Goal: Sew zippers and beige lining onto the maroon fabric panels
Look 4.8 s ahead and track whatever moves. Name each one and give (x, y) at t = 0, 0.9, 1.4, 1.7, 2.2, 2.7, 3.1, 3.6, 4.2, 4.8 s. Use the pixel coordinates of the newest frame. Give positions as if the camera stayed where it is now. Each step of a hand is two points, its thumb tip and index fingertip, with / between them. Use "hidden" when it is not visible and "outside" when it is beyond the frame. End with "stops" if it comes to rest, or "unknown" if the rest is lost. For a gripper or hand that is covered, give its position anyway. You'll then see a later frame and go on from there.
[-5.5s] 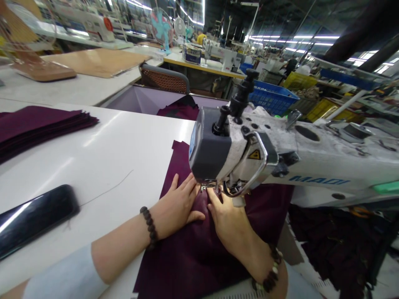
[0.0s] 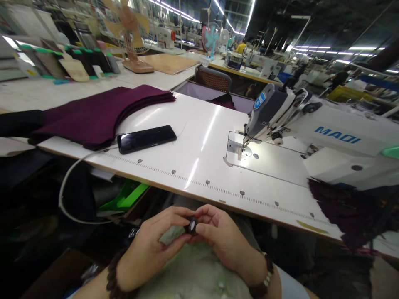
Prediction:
metal bobbin case: (192, 226) (190, 212) (182, 204) (178, 202) (179, 203) (179, 204) (182, 207) (183, 207) (185, 209) hidden
metal bobbin with dark thread: (193, 226) (201, 224) (235, 163) (230, 170) stops
small white bobbin washer: hidden hidden hidden hidden hidden hidden hidden hidden (190, 204) (183, 211)
left hand: (185, 230)/(190, 228) (187, 212)/(191, 201) (179, 210)/(179, 192) (180, 209)/(178, 192) (181, 209)/(182, 194) (180, 210)/(184, 196) (181, 213)/(186, 201) (182, 212)/(188, 200) (183, 215)/(186, 201) (188, 213)/(183, 223)
right hand: (196, 229)/(195, 217) (204, 231)/(202, 218) (234, 169)/(231, 163) (226, 175)/(222, 169) (181, 208)/(185, 205) (183, 208)/(185, 209) (186, 210)/(190, 210) (187, 215)/(191, 211) (191, 207)/(191, 209) (185, 213)/(188, 214)

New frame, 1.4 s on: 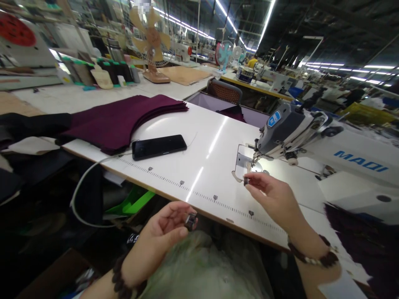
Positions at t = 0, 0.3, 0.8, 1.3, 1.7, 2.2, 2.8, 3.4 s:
metal bobbin with dark thread: (246, 180) (240, 187) stops
small white bobbin washer: hidden hidden hidden hidden hidden hidden (199, 222) (191, 230)
left hand: (188, 228)/(189, 207) (188, 226)/(187, 208) (188, 226)/(192, 210) (187, 226)/(193, 213) (188, 230)/(196, 218) (189, 229)/(198, 218) (191, 233)/(196, 219) (197, 232)/(191, 242)
right hand: (245, 188)/(243, 180) (236, 192)/(232, 185) (190, 226)/(194, 222) (191, 226)/(193, 227) (195, 228)/(198, 229) (195, 234)/(200, 230) (200, 227)/(200, 228) (194, 232)/(196, 233)

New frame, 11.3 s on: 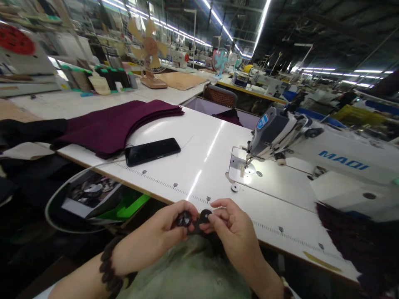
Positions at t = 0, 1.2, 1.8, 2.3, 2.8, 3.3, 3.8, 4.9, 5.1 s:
metal bobbin case: (183, 219) (203, 228) (205, 231) (208, 229) (212, 229) (211, 213) (213, 199) (225, 206) (221, 205)
metal bobbin with dark thread: (235, 188) (235, 188) (235, 188) (235, 188) (235, 188) (235, 188) (234, 186) (220, 204) (217, 204)
small white bobbin washer: (205, 217) (206, 227) hidden hidden hidden hidden hidden hidden hidden
left hand: (195, 231)/(201, 220) (210, 239)/(217, 224) (209, 240)/(214, 225) (215, 236)/(219, 224) (216, 234)/(221, 226) (212, 218)/(219, 205) (216, 205)/(221, 195) (226, 209)/(232, 206) (221, 213)/(224, 202)
right hand: (208, 212)/(209, 208) (218, 232)/(205, 228) (213, 231)/(205, 235) (216, 227)/(209, 237) (219, 226)/(214, 232) (243, 203)/(237, 201) (237, 188)/(232, 176) (233, 211)/(227, 201) (234, 213)/(230, 217)

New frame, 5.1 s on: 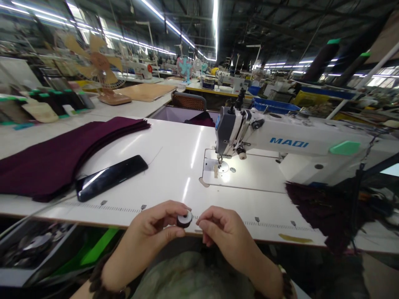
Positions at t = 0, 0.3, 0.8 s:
metal bobbin case: (184, 220) (182, 219) (183, 229)
metal bobbin with dark thread: (185, 218) (182, 217) (184, 229)
left hand: (184, 228)/(187, 215) (176, 224)/(184, 208) (181, 231)/(190, 217)
right hand: (198, 224)/(196, 229) (197, 227)/(195, 238) (198, 242)/(190, 252)

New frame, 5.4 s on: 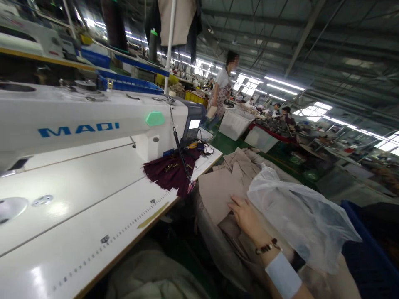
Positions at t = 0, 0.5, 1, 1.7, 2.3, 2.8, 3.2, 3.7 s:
beige lining piece: (223, 193) (206, 176) outside (17, 263) (19, 261) (70, 229) (59, 236) (46, 254)
right hand: (236, 209)/(227, 204) (210, 203)/(206, 191) outside (112, 250)/(83, 252) (79, 245)/(89, 247) outside/(5, 284) outside outside

